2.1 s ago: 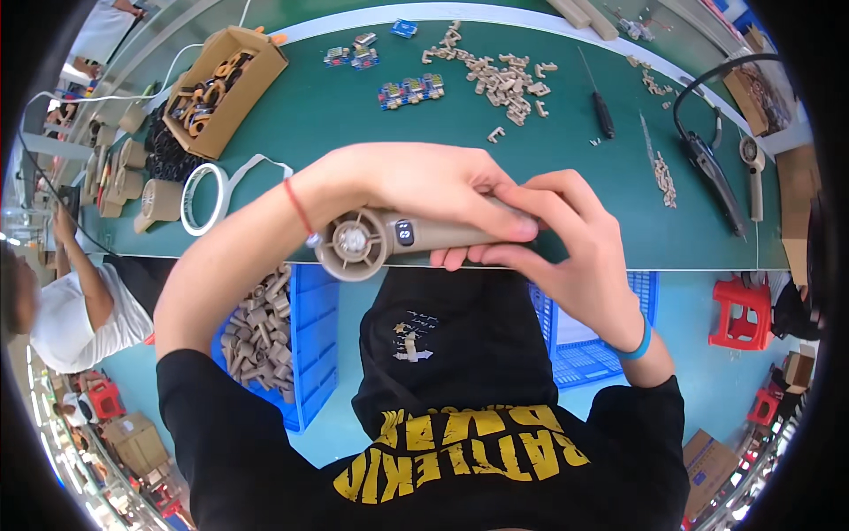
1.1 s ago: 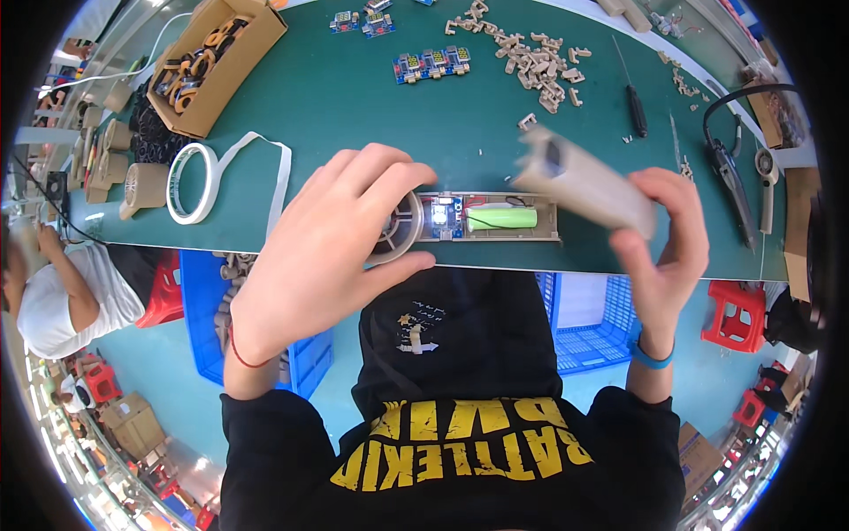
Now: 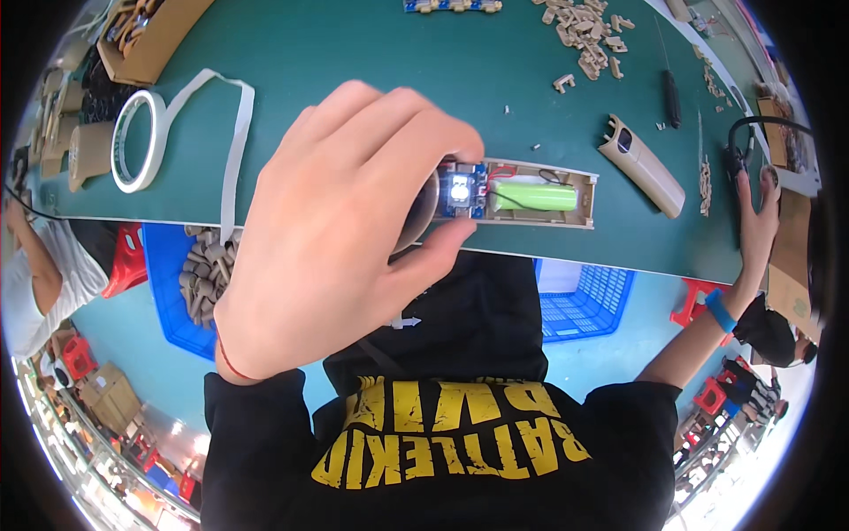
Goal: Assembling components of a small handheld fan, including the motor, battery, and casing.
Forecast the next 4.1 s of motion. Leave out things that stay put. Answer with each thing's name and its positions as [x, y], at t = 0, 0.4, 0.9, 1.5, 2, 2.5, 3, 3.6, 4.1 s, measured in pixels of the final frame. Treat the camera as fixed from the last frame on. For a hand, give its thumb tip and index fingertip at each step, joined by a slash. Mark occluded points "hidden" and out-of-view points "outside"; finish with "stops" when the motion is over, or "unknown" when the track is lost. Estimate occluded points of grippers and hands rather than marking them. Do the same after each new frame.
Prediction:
beige handheld fan body with battery: [478, 194] [525, 177] [464, 176] [460, 198] [470, 198] [468, 192] [494, 189] [581, 284] [630, 342]
black corded electric screwdriver: [740, 186] [741, 203] [737, 249] [631, 170] [638, 178] [634, 169] [648, 157] [696, 243] [744, 342]
left hand: [426, 217]/[457, 161] [466, 190]/[507, 143] [414, 199]/[448, 143] [429, 221]/[456, 164] [439, 220]/[467, 163] [438, 212]/[465, 159] [475, 206]/[492, 157] [560, 288]/[574, 246] [608, 341]/[618, 310]
right hand: [747, 168]/[763, 160] [736, 207]/[747, 197] unknown

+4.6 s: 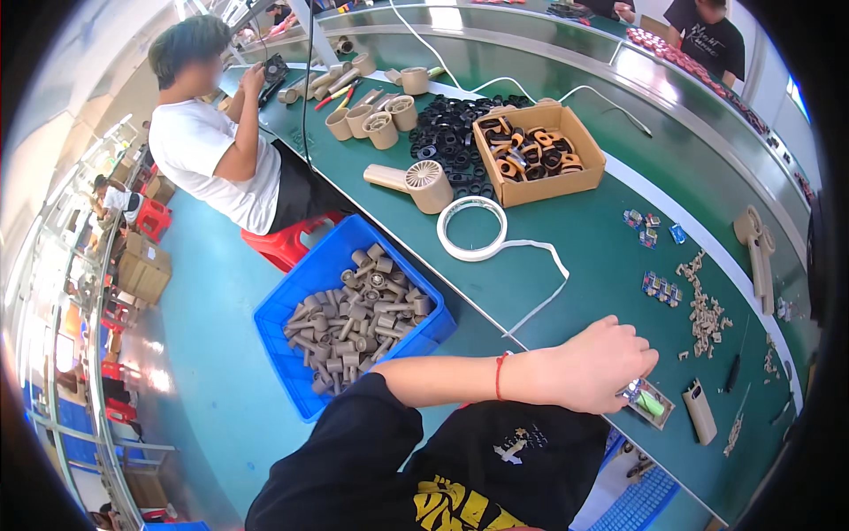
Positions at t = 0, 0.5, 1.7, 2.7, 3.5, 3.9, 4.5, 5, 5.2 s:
beige handheld fan body with battery: [637, 394] [615, 376] [606, 372] [596, 360] stops
left hand: [618, 391]/[631, 371] [592, 376]/[607, 355] [580, 384]/[593, 350] [577, 357]/[607, 341] [575, 351]/[607, 342] [570, 365]/[605, 347] [570, 368]/[605, 342] [572, 365]/[602, 339] [577, 368]/[607, 344]

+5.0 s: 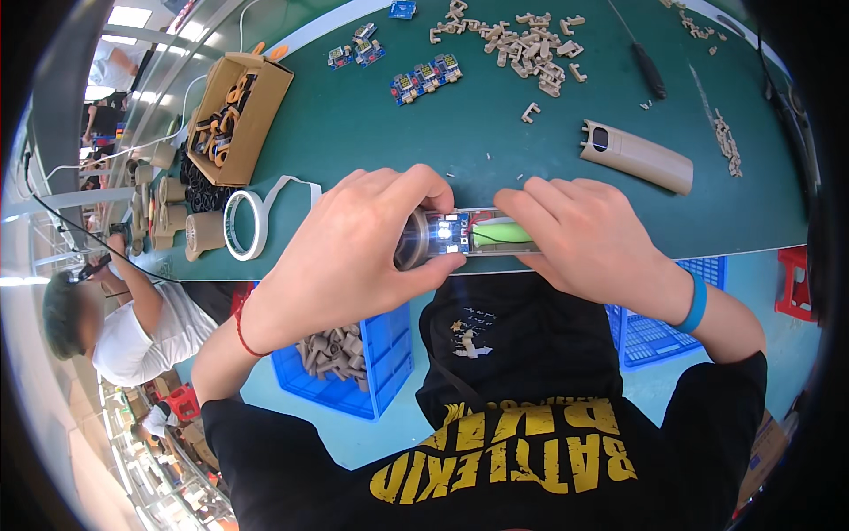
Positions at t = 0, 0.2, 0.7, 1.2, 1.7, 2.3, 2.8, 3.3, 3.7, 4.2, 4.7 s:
beige handheld fan body with battery: [462, 232] [463, 233] [463, 235] [463, 235] [470, 236] [475, 237] [465, 239] [518, 232] [480, 237] [482, 249] [475, 247]
black-handled manual screwdriver: [645, 64] [645, 64] [645, 64] [645, 64] [645, 64] [645, 64] [645, 64] [671, 28] [663, 28] hidden hidden
left hand: [436, 261]/[437, 210] [440, 262]/[445, 211] [444, 257]/[441, 222] [440, 266]/[450, 219] [439, 266]/[452, 220] [448, 260]/[450, 216] [449, 264]/[451, 218] [497, 254]/[488, 220] [467, 263]/[465, 223] [463, 273]/[476, 192] [459, 272]/[472, 196]
right hand: [534, 257]/[510, 211] [535, 258]/[511, 212] [538, 261]/[510, 212] [539, 260]/[510, 212] [539, 261]/[511, 212] [546, 257]/[513, 209] [530, 263]/[506, 209] [666, 36]/[656, 11] outside [553, 238]/[515, 218] [551, 237]/[499, 213]

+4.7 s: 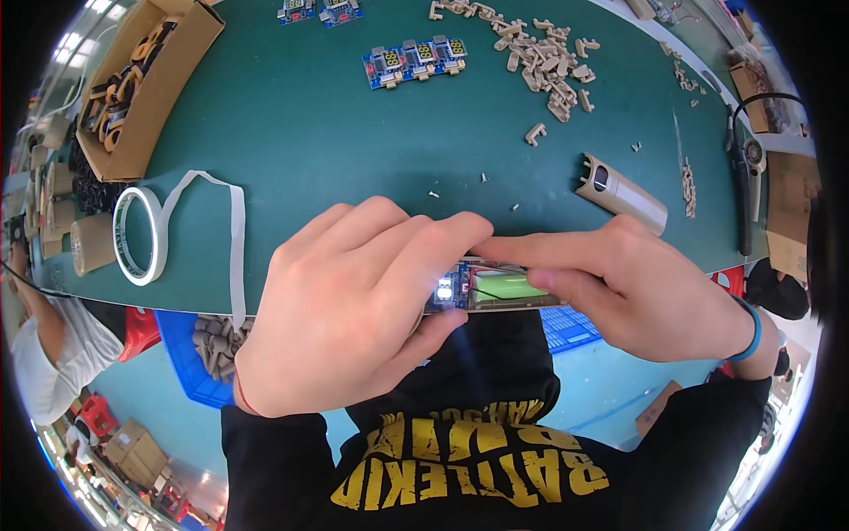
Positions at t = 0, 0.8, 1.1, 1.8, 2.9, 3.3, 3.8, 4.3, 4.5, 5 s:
beige handheld fan body with battery: [463, 287] [486, 290] [499, 289] [461, 289] [459, 281] [463, 275] [469, 268] [466, 269] [465, 266] [468, 274]
beige fan handle cover: [622, 195] [622, 195] [622, 195] [622, 195] [622, 195] [622, 195] [638, 184] [612, 217] [609, 211] [615, 206]
black-handled manual screwdriver: hidden hidden hidden hidden [621, 143] [636, 93] [658, 123] stops
left hand: [434, 311]/[475, 232] [447, 312]/[460, 264] [450, 307]/[454, 264] [423, 313]/[478, 242] [421, 307]/[464, 241] [423, 311]/[458, 250] [435, 304]/[456, 253] [442, 302]/[452, 259] [448, 299]/[453, 258] [445, 306]/[457, 256]
right hand: [549, 280]/[489, 247] [563, 266]/[510, 265] [554, 263]/[504, 258] [539, 263]/[490, 249] [634, 160]/[622, 149] [642, 99]/[635, 76] [649, 197]/[628, 161] [607, 203]/[602, 233] [601, 201]/[599, 231] [620, 201]/[587, 183]

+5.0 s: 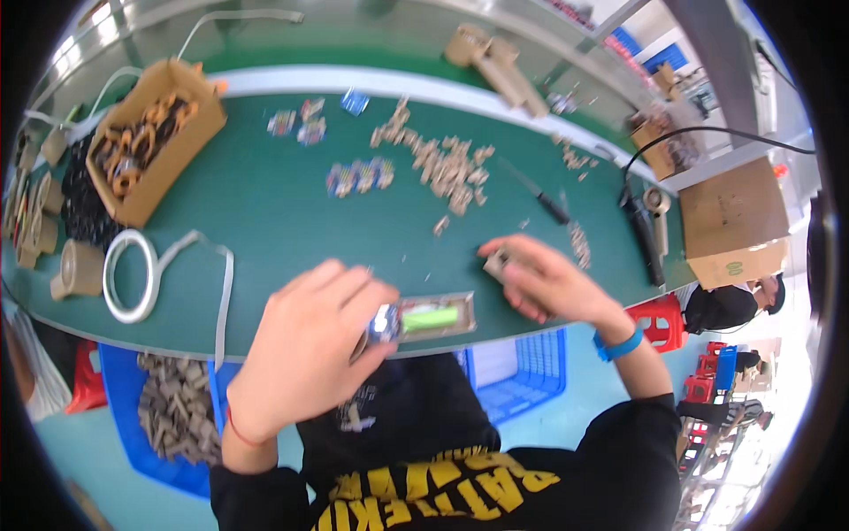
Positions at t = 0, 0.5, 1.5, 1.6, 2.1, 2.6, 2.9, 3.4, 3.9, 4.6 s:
beige handheld fan body with battery: [398, 321] [386, 321] [394, 322] [392, 323] [369, 333] [353, 338] [346, 324] [360, 277] [376, 260] [381, 261]
beige fan handle cover: [511, 269] [424, 315] [422, 319] [419, 321] [396, 337] [386, 355] [378, 351] [367, 323] [380, 304] [380, 310]
small beige plastic switch clip: hidden hidden hidden hidden [498, 266] [498, 266] [498, 266] [473, 274] [436, 284] [398, 297]
left hand: [383, 349]/[390, 307] [393, 354]/[405, 261] [386, 342]/[379, 307] [387, 341]/[379, 304] [339, 290]/[345, 279] [256, 288]/[276, 253] [367, 352]/[375, 299] [378, 307]/[383, 287] [396, 310]/[392, 253] [396, 304]/[399, 259]
right hand: [511, 264]/[487, 257] [430, 342]/[403, 297] [439, 319]/[434, 328] [435, 324]/[436, 332] [398, 344]/[404, 353] [393, 363]/[386, 368] [396, 365]/[377, 330] [493, 270]/[491, 252] [436, 302]/[427, 263] [413, 300]/[409, 281]

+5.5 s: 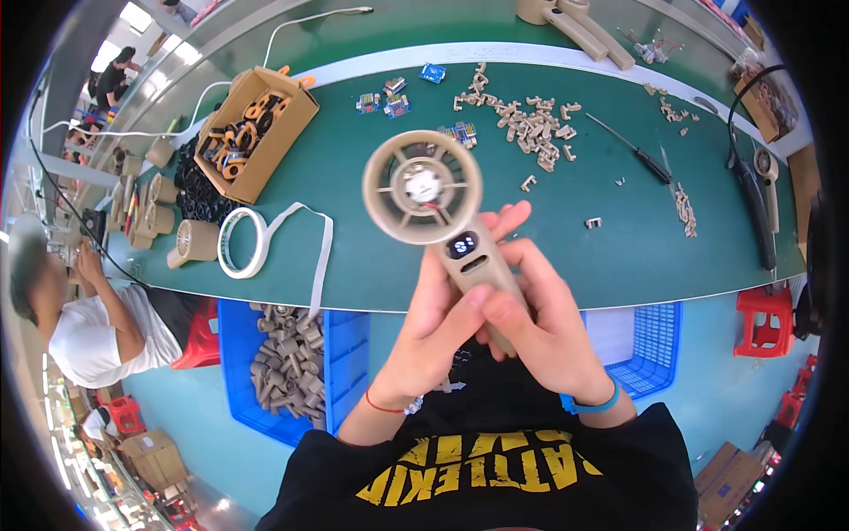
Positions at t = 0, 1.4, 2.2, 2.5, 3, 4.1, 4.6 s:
beige handheld fan body with battery: [455, 238] [431, 272] [461, 311] [467, 316] [467, 296] [449, 262] [457, 251]
beige fan handle cover: [483, 280] [486, 302] [529, 289] [530, 299] [523, 280] [543, 294] [504, 284]
left hand: [487, 287]/[481, 207] [374, 231]/[372, 188] [441, 307]/[435, 200] [449, 318]/[443, 203] [438, 260]/[442, 192] [380, 210]/[404, 181] [420, 232]/[399, 194]
right hand: [482, 299]/[478, 267] [480, 326]/[493, 261] [462, 333]/[486, 286] [468, 336]/[480, 281] [475, 311]/[473, 262] [523, 321]/[534, 251] [470, 302]/[496, 254]

